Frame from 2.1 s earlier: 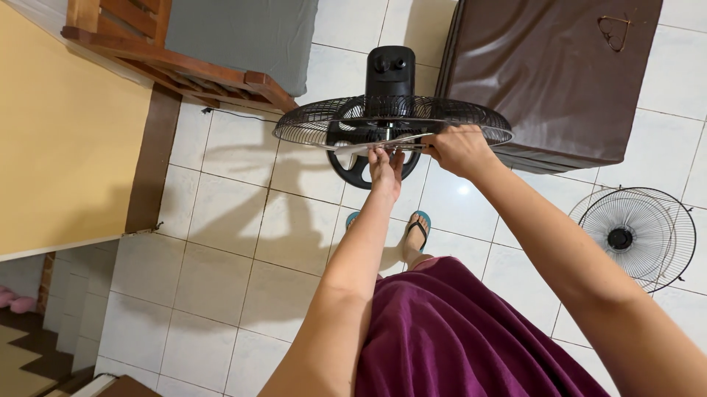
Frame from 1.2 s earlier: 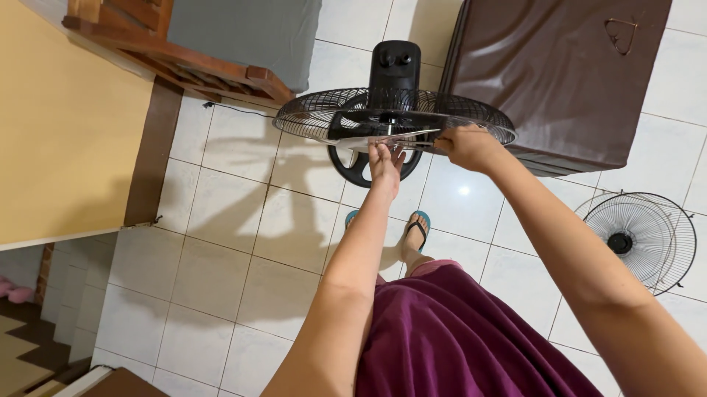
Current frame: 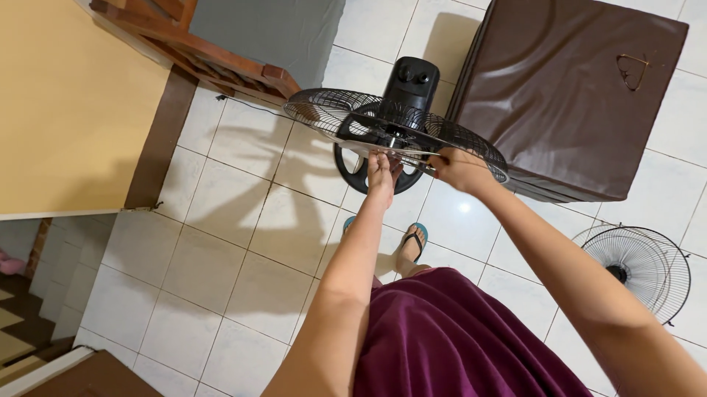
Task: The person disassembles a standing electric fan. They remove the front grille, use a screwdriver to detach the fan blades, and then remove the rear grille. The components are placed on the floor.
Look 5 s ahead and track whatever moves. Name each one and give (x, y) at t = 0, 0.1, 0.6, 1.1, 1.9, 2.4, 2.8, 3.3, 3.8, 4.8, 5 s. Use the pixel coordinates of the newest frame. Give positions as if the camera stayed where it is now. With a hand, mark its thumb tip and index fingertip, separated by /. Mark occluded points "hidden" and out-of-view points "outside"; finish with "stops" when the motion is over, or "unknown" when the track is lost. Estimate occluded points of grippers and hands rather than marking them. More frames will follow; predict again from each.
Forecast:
yellow and black screwdriver: (425, 165) (424, 165) (421, 169) (417, 166) (421, 163) (423, 159) (423, 156) (425, 155) (422, 154) (416, 149) (415, 148)
right hand: (429, 159)/(433, 168) (430, 162)/(429, 166) (439, 170)/(420, 149) (424, 169)/(423, 146) (428, 163)/(436, 151) (427, 164)/(430, 156) (425, 157)/(436, 157) (427, 160)/(436, 148) (426, 154)/(433, 160) (417, 155)/(424, 151) (431, 160)/(422, 139)

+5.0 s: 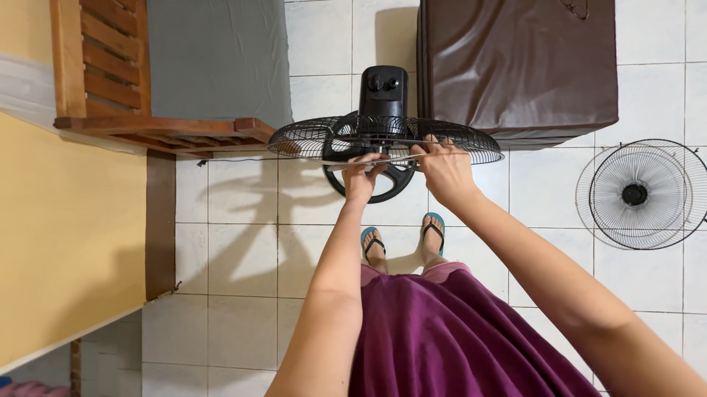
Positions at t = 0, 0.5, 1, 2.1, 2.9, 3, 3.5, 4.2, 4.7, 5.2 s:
silver three-blade fan propeller: (379, 161) (375, 162) (372, 164) (373, 159) (372, 160) (372, 162) (375, 165) (378, 164) (383, 172) (387, 175)
yellow and black screwdriver: (415, 158) (412, 157) (411, 162) (410, 160) (412, 160) (414, 159) (421, 169) (393, 151) (393, 161) (398, 170)
right hand: (435, 163)/(418, 146) (409, 160)/(418, 137) (415, 159)/(417, 147) (413, 167)/(412, 146) (415, 163)/(416, 153) (417, 166)/(421, 156) (428, 169)/(421, 163) (390, 159)/(381, 150) (392, 171)/(395, 163) (398, 171)/(388, 163)

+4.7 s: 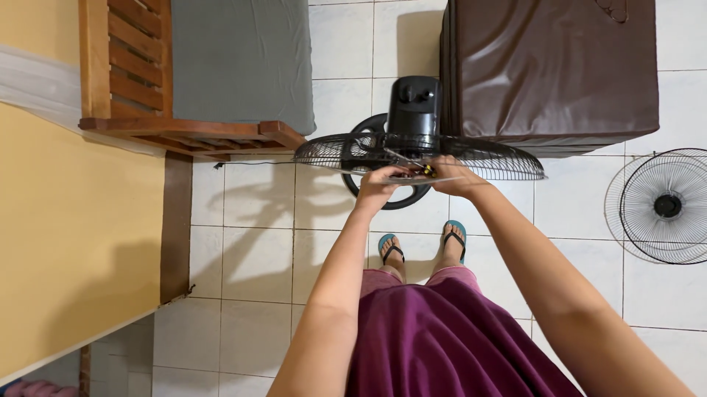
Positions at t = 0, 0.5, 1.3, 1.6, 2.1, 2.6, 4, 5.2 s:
yellow and black screwdriver: (422, 168) (428, 177) (421, 183) (422, 183) (422, 182) (420, 181) (429, 174) (430, 175)
black standing fan with rear grille: (413, 142) (416, 142) (415, 149) (415, 150) (411, 150) (414, 148) (425, 151) (423, 152)
left hand: (403, 183)/(406, 172) (405, 182)/(413, 174) (408, 178)/(405, 171) (408, 174)/(411, 170) (405, 168)/(409, 161) (415, 168)/(413, 167) (409, 180)/(419, 184) (408, 179)/(411, 187)
right hand: (421, 178)/(423, 170) (429, 179)/(418, 170) (423, 191)/(420, 178) (432, 188)/(421, 178) (425, 189)/(420, 176) (427, 189)/(423, 179) (419, 177)/(416, 168) (425, 173)/(425, 170)

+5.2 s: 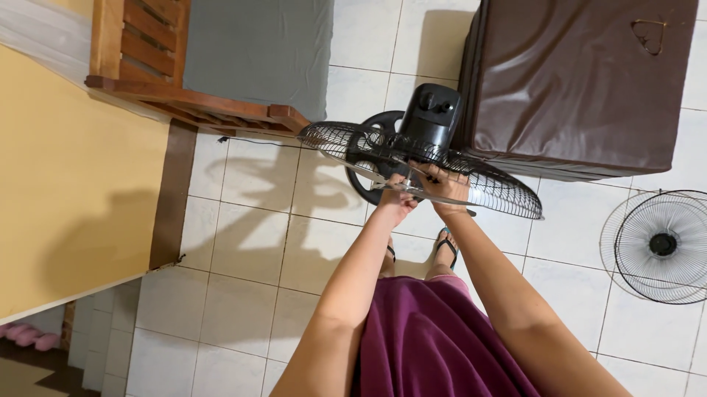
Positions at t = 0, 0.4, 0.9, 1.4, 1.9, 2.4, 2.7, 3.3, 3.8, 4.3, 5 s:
silver three-blade fan propeller: (405, 187) (408, 191) (417, 161) (405, 167) (381, 227) (406, 203) (403, 206) (418, 213) (445, 239) (493, 262) (571, 283)
yellow and black screwdriver: (424, 175) (430, 181) (435, 151) (427, 156) (445, 129) (418, 161) (426, 180) (443, 238) (488, 241) (549, 257) (636, 316)
black standing fan with rear grille: (420, 151) (418, 153) (435, 126) (430, 134) (454, 93) (421, 135) (423, 129) stops
left hand: (403, 176)/(404, 184) (398, 176)/(412, 176) (407, 150)/(414, 160) (402, 159)/(407, 173) (368, 205)/(374, 209) (399, 186)/(405, 193) (396, 187)/(405, 196) (407, 209)/(419, 221) (444, 221)/(448, 240) (488, 239)/(493, 262) (572, 258)/(581, 272)
right hand: (420, 172)/(421, 169) (425, 182)/(420, 170) (431, 156)/(424, 134) (424, 156)/(423, 148) (438, 129)/(442, 124) (413, 163)/(411, 159) (415, 187)/(419, 178) (420, 239)/(427, 224) (475, 253)/(471, 251) (521, 276)/(536, 265) (612, 321)/(614, 316)

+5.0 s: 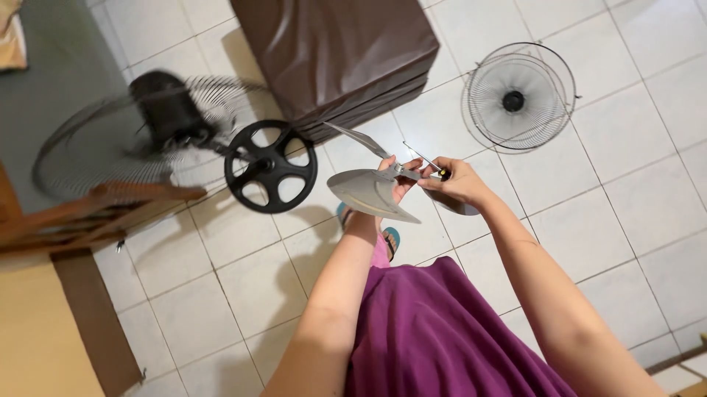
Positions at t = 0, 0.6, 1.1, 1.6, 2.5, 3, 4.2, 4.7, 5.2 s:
silver three-blade fan propeller: (395, 174) (455, 140) (526, 117) (491, 108) (433, 130) (427, 132) (434, 147) stops
yellow and black screwdriver: (435, 168) (509, 150) (579, 120) (535, 96) (458, 124) (449, 128) (450, 126) (460, 133) (495, 144)
left hand: (392, 157)/(410, 162) (454, 118)/(468, 131) (445, 112)/(451, 116) (439, 143)/(435, 143) (400, 158)/(391, 160) (389, 156)/(382, 158) (414, 126)/(413, 118) (411, 133)/(408, 126) (446, 154)/(439, 153)
right hand: (420, 182)/(428, 178) (489, 165)/(499, 163) (559, 138)/(560, 130) (524, 112)/(520, 106) (456, 133)/(451, 129) (449, 137)/(445, 133) (449, 126)/(442, 127) (457, 131)/(450, 133) (492, 139)/(484, 143)

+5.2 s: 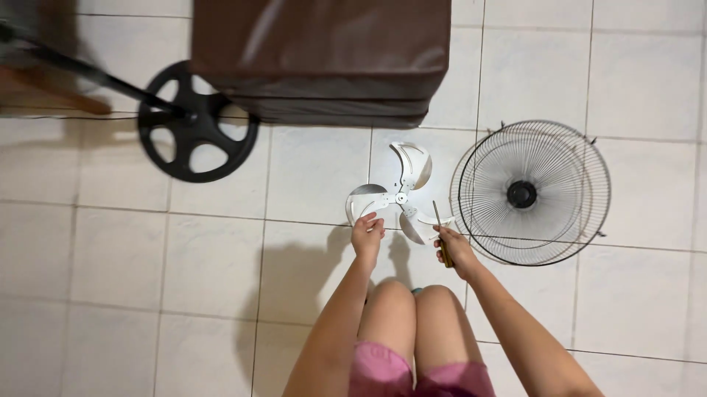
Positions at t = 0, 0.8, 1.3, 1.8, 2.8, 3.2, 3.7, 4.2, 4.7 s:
yellow and black screwdriver: (442, 238) (389, 276) (209, 262) (257, 161) (318, 93) (308, 82) (290, 53) stops
left hand: (381, 221)/(375, 215) (332, 290)/(308, 271) (192, 246)/(196, 230) (228, 161)/(237, 150) (310, 122)/(316, 106) (309, 122)/(316, 105) (271, 110)/(275, 95) (168, 164)/(183, 140) (60, 144)/(69, 118)
right hand: (442, 230)/(433, 229) (383, 265)/(370, 265) (191, 247)/(194, 244) (258, 154)/(250, 142) (317, 101)/(325, 92) (309, 101)/(317, 86) (253, 85)/(261, 70) (163, 143)/(187, 126) (44, 124)/(76, 112)

